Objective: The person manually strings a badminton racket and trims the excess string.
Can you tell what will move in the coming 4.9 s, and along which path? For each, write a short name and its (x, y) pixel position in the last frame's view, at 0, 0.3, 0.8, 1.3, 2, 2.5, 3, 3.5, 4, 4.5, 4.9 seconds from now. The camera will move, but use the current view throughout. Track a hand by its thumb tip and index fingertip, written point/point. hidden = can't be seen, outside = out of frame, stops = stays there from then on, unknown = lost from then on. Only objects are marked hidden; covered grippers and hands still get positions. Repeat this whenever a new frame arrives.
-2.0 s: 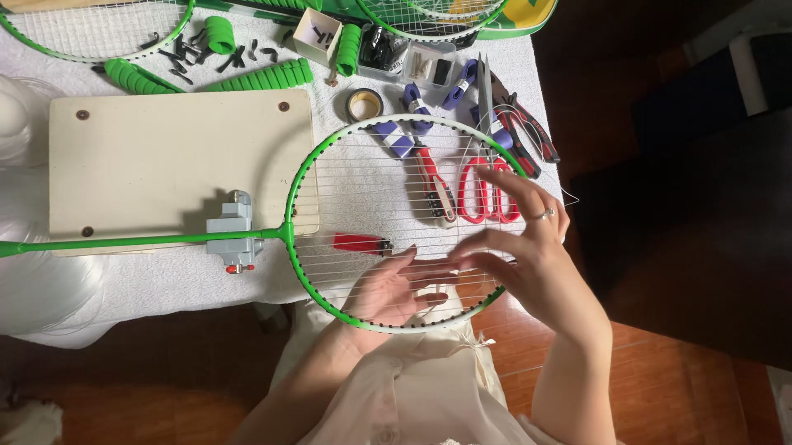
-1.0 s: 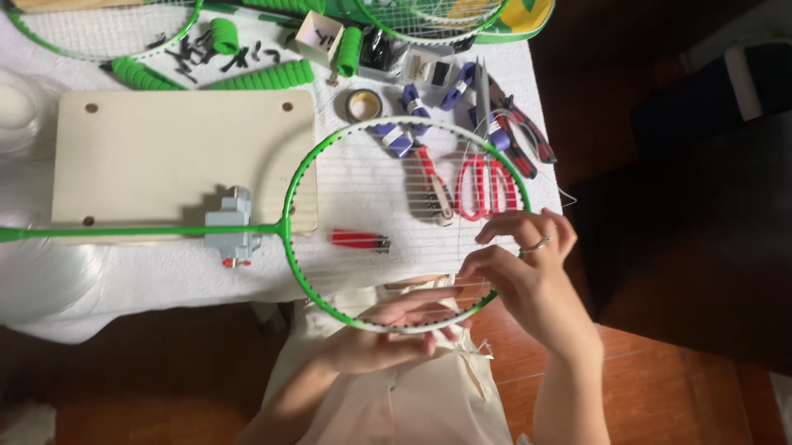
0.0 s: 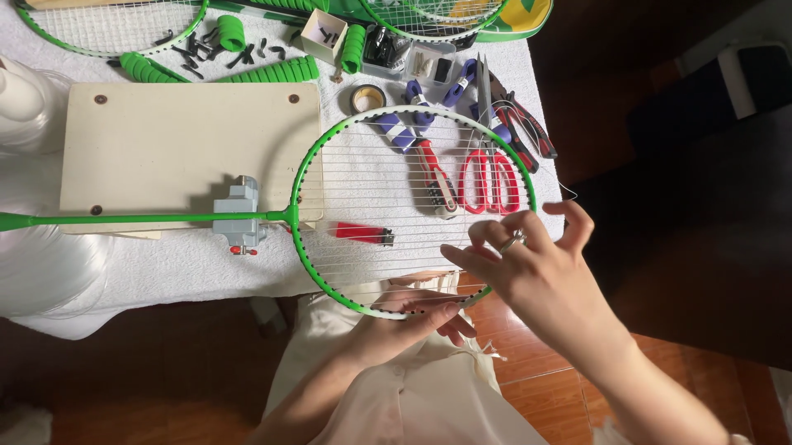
white racket string: (455, 274) (455, 277) (466, 310) (499, 297) (457, 270) (442, 266) (441, 265) (444, 265) (450, 261) (447, 277) (449, 273)
left hand: (448, 311)/(465, 307) (446, 310)/(463, 313) (451, 316)/(458, 327) (481, 314)/(511, 340) (413, 266)/(439, 256) (418, 268)/(446, 262) (410, 267)/(438, 260) (402, 260)/(441, 259) (397, 256)/(438, 249) (393, 257)/(422, 241) (400, 271)/(431, 267)
right hand: (492, 271)/(450, 246) (483, 264)/(457, 243) (491, 312)/(479, 309) (532, 295)/(533, 299) (470, 270)/(464, 245) (461, 263)/(457, 239) (466, 266)/(458, 238) (465, 267)/(462, 239) (465, 263)/(460, 255) (461, 275)/(458, 253) (434, 289)/(437, 226)

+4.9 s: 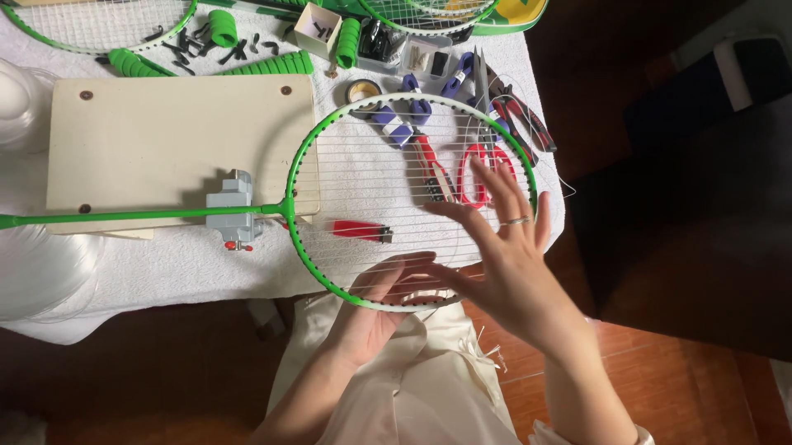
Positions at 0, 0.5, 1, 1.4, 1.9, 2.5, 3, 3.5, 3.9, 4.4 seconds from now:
white racket string: (445, 262) (461, 263) (475, 268) (476, 258) (480, 253) (470, 251) (474, 245) (457, 257) stops
left hand: (395, 260)/(428, 258) (408, 265)/(442, 260) (444, 275)/(463, 270) (466, 267)/(479, 256) (455, 280)/(465, 276) (458, 279)/(464, 271) (467, 271)/(474, 251) (464, 265)/(464, 252) (462, 258)/(467, 255) (458, 259)/(459, 253)
right hand: (430, 277)/(431, 212) (508, 253)/(521, 220) (529, 266)/(523, 254) (488, 266)/(476, 254) (488, 275)/(472, 266) (490, 266)/(471, 259) (498, 258)/(472, 241) (482, 278)/(465, 260) (480, 282)/(467, 264) (477, 283)/(464, 262)

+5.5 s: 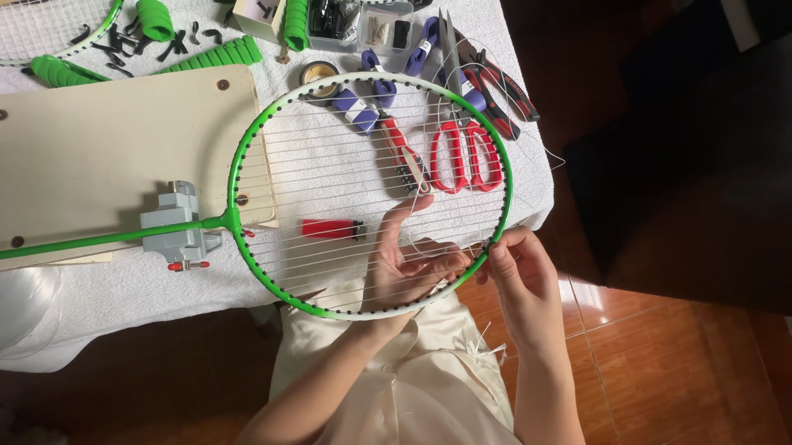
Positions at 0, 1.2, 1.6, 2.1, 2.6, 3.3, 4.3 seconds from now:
white racket string: (431, 252) (435, 250) (436, 251) (435, 250) (438, 250) (435, 257) (448, 252)
left hand: (458, 265)/(430, 201) (461, 261)/(458, 255) (461, 264)/(463, 265) (455, 259)/(458, 256) (459, 266)/(460, 262) (431, 317)/(439, 335) (427, 303)/(422, 345)
right hand: (497, 249)/(492, 253) (497, 248)/(492, 250) (499, 248)/(492, 254) (498, 246)/(493, 250) (499, 247)/(491, 254) (448, 263)/(464, 269) (484, 256)/(473, 265)

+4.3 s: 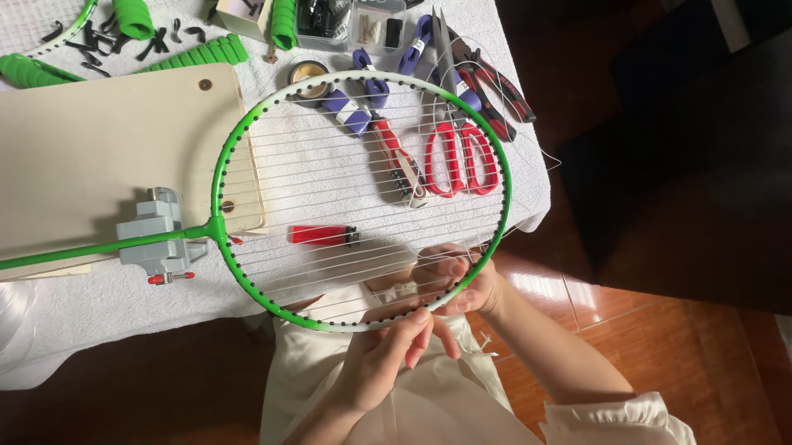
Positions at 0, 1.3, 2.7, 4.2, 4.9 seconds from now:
left hand: (418, 311)/(413, 354) (419, 316)/(430, 350) (453, 274)/(452, 269) (458, 266)/(457, 268) (427, 317)/(435, 296)
right hand: (476, 262)/(465, 270) (471, 277)/(464, 277) (493, 255)/(480, 256) (494, 248)/(480, 253) (437, 264)/(423, 266)

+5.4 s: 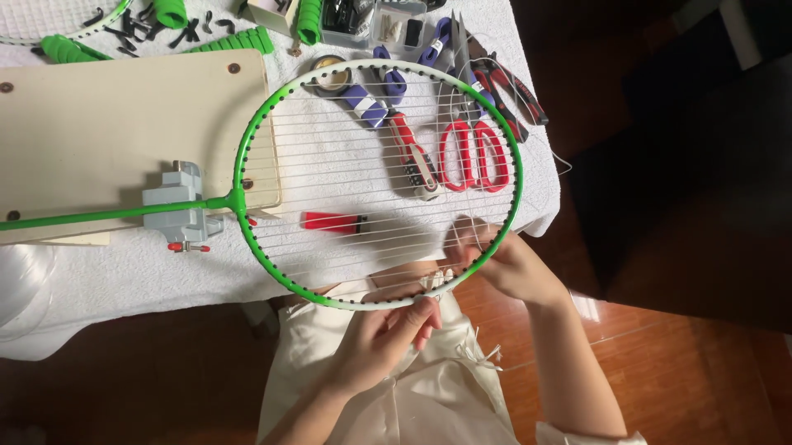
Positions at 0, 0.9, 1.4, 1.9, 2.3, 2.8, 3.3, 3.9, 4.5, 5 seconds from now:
white racket string: (455, 260) (464, 317) (472, 302) (489, 282) (469, 245) (460, 245) (448, 241) (430, 239) (423, 242) (420, 238)
left hand: (428, 304)/(432, 327) (470, 352)/(471, 343) (411, 334)/(419, 328) (461, 274)/(469, 270) (430, 235)/(429, 205) (463, 303)/(455, 281) (452, 272)/(460, 256) (454, 250)/(465, 242) (452, 252)/(466, 247) (457, 248)/(459, 252)
right hand: (463, 259)/(462, 262) (469, 335)/(471, 333) (484, 350)/(486, 338) (456, 353)/(450, 345) (482, 235)/(481, 245) (480, 232)/(481, 245) (472, 233)/(467, 230) (476, 214)/(454, 214) (487, 246)/(468, 242) (490, 250)/(469, 250)

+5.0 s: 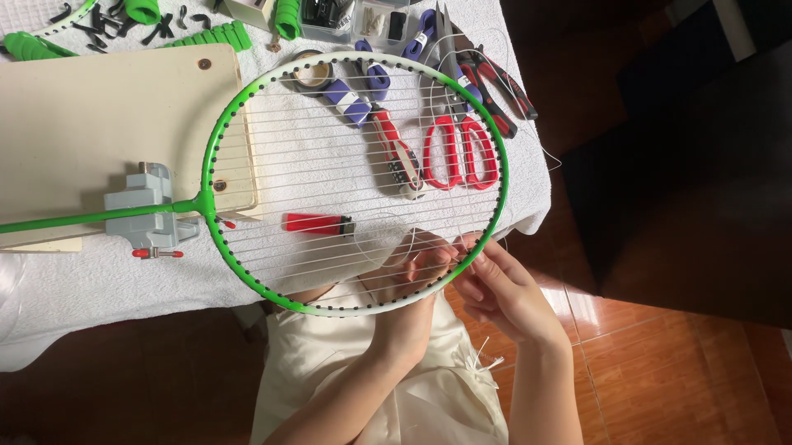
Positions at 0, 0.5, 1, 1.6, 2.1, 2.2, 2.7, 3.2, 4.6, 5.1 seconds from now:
white racket string: (406, 242) (412, 250) (411, 247) (411, 239) (411, 240) (411, 239) (414, 243) (440, 280) (412, 226) (399, 245)
red-handled scissors: (454, 112) (454, 112) (454, 112) (454, 112) (454, 112) (454, 112) (454, 112) (454, 112) (448, 129) (507, 246)
left hand: (443, 253)/(446, 256) (449, 258)/(450, 252) (452, 256)/(445, 256) (453, 252)/(454, 254) (452, 252)/(452, 253) (453, 254)/(455, 254) (411, 236)/(414, 235) (421, 283)/(423, 277) (361, 252)/(368, 264) (389, 242)/(403, 253)
right hand: (478, 254)/(457, 254) (492, 249)/(479, 252) (489, 249)/(481, 254) (483, 248)/(477, 255) (485, 247)/(474, 252) (486, 248)/(476, 255) (484, 249)/(471, 249) (452, 281)/(452, 273) (464, 168)/(467, 160) (506, 260)/(517, 257)

